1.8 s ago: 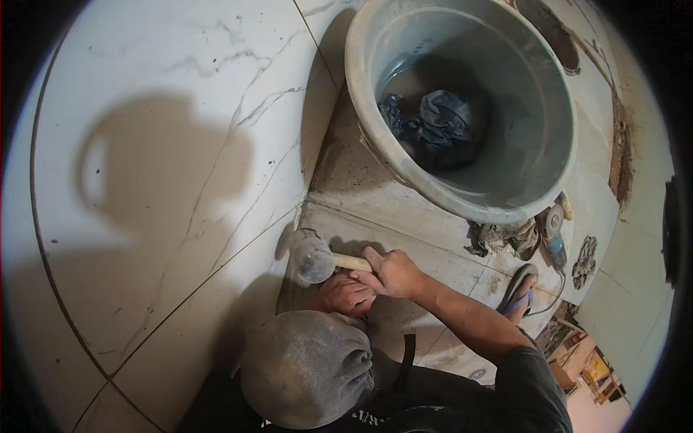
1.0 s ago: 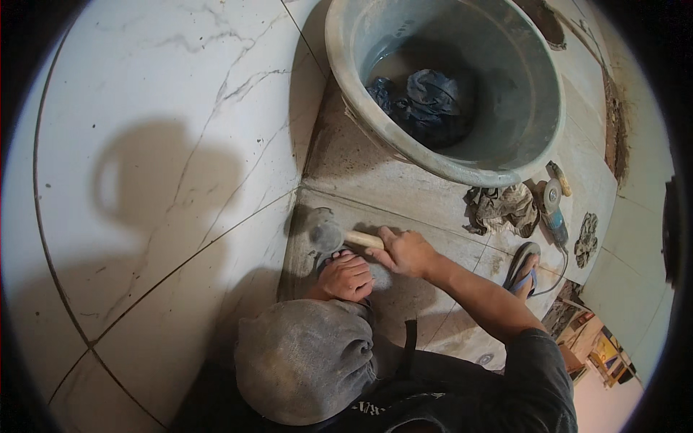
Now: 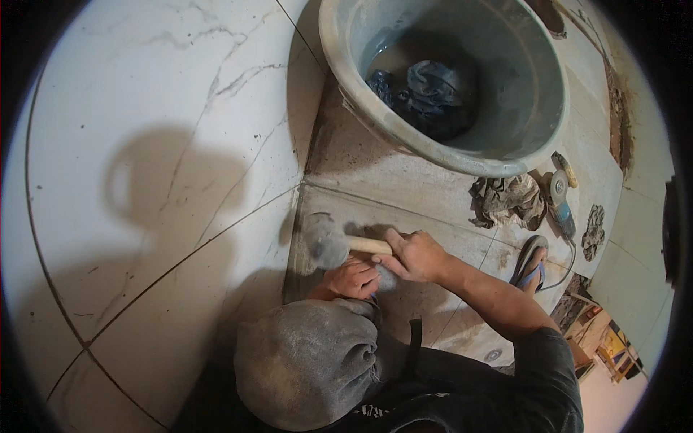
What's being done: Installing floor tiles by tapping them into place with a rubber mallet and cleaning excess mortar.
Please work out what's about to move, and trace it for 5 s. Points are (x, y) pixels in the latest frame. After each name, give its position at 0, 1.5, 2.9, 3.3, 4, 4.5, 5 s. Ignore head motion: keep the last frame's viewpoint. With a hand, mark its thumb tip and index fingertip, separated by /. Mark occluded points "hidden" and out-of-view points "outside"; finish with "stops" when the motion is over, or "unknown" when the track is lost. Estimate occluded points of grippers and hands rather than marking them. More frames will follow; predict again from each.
rubber mallet with wooden handle: (351, 244) (359, 236) (358, 249) (367, 259) (348, 250) (341, 236) (349, 248)

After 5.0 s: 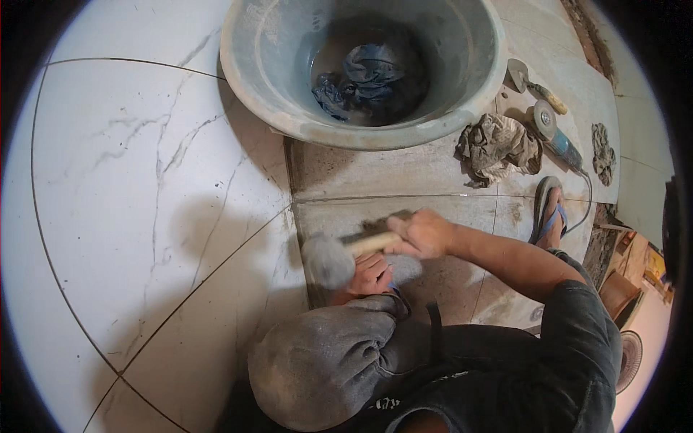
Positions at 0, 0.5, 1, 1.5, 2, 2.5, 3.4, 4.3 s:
rubber mallet with wooden handle: (353, 248) (332, 242) (356, 228) (342, 251) (353, 230) (357, 256) (349, 253) (340, 247)
right hand: (388, 252)/(397, 231) (381, 243)/(387, 222) (389, 236)/(402, 221) (384, 253)/(391, 229) (391, 246)/(401, 224) (386, 260)/(387, 237) (390, 255)/(391, 231) (393, 243)/(399, 221)

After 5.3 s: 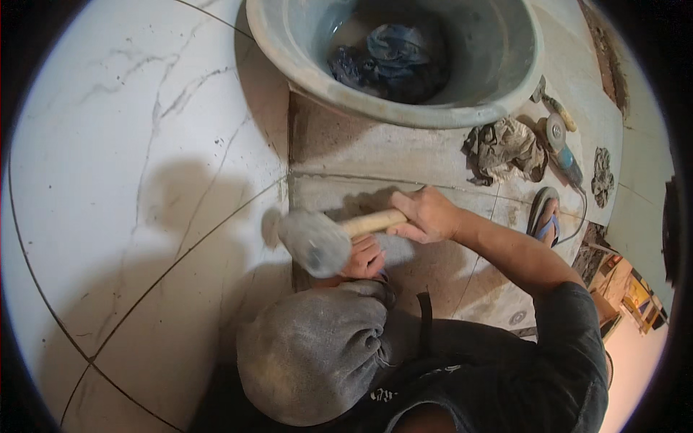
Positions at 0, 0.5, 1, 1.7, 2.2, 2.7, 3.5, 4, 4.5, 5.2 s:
rubber mallet with wooden handle: (346, 228) (355, 212) (355, 233) (351, 211) (329, 240) (342, 206) (351, 230) (335, 220) (357, 204) (344, 220)
right hand: (391, 235)/(396, 211) (400, 218)/(414, 204) (389, 237)/(389, 211) (390, 228)/(401, 212) (385, 239)/(391, 219) (392, 216)/(406, 203) (393, 228)/(404, 209) (389, 229)/(393, 204) (399, 221)/(413, 203) (397, 224)/(410, 206)

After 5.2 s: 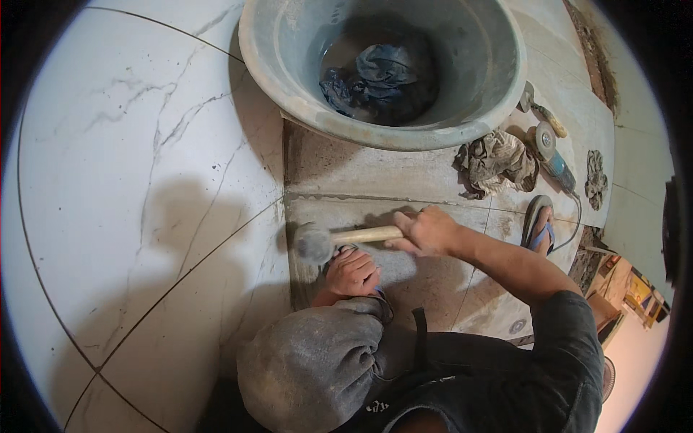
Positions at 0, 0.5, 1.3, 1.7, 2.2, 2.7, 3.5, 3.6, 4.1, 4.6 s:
rubber mallet with wooden handle: (341, 238) (349, 246) (327, 245) (340, 263) (330, 236) (343, 237) (335, 252) (347, 225) (333, 253) (335, 241)
right hand: (393, 241)/(406, 223) (391, 242)/(398, 224) (386, 245)/(398, 225) (385, 252)/(395, 231) (381, 245)/(394, 229) (389, 241)/(400, 221) (383, 249)/(388, 227) (390, 234)/(403, 219) (382, 253)/(393, 233) (387, 248)/(397, 227)

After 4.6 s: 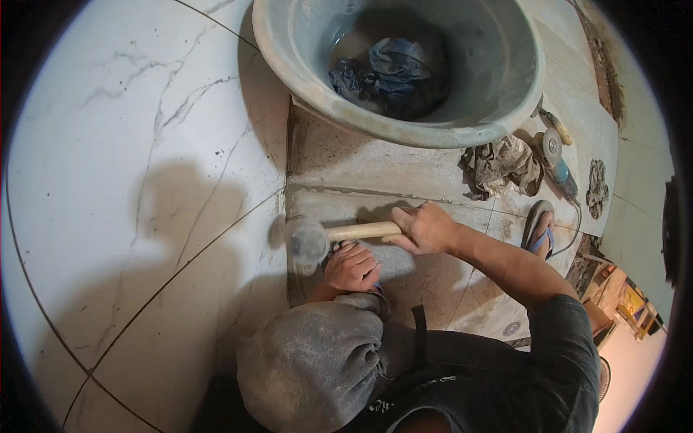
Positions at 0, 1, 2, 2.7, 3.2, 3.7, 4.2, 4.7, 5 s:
rubber mallet with wooden handle: (336, 233) (331, 242) (348, 227) (347, 222) (348, 240) (337, 241) (346, 227) (344, 243) (330, 214)
right hand: (388, 242)/(399, 221) (388, 245)/(395, 224) (399, 232)/(407, 216) (402, 229)/(412, 214) (396, 239)/(404, 223) (391, 242)/(401, 220) (395, 233)/(409, 216) (391, 238)/(404, 218) (391, 223)/(402, 199)

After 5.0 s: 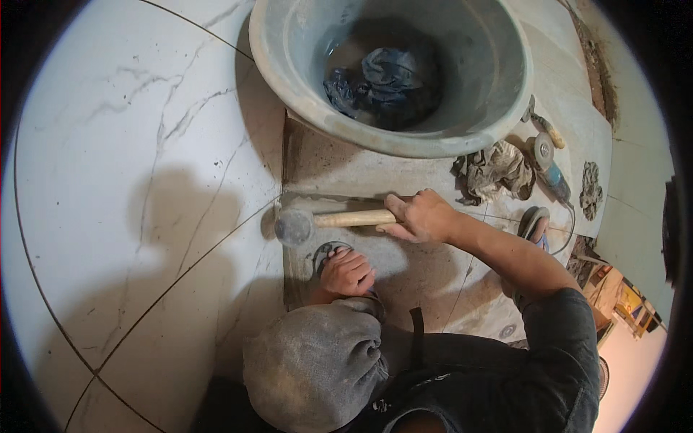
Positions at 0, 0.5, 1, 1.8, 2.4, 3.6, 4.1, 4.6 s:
rubber mallet with wooden handle: (325, 220) (344, 183) (363, 146) stops
dirty striped rag: (493, 173) (493, 173) (496, 163) (509, 174) (493, 260) (322, 240) (391, 223) (311, 267)
left hand: (372, 268)/(364, 269) (371, 265)/(363, 267) (367, 260)/(361, 261) (363, 322)/(348, 319) (362, 269)/(336, 268) (370, 283)/(345, 283) stops
right hand: (385, 228)/(396, 205) (429, 172)/(412, 171) (487, 185)/(464, 168) (483, 167)/(459, 161) (500, 195)/(463, 177) (322, 185)/(308, 168) (418, 208)/(396, 178) (319, 239)/(301, 219)

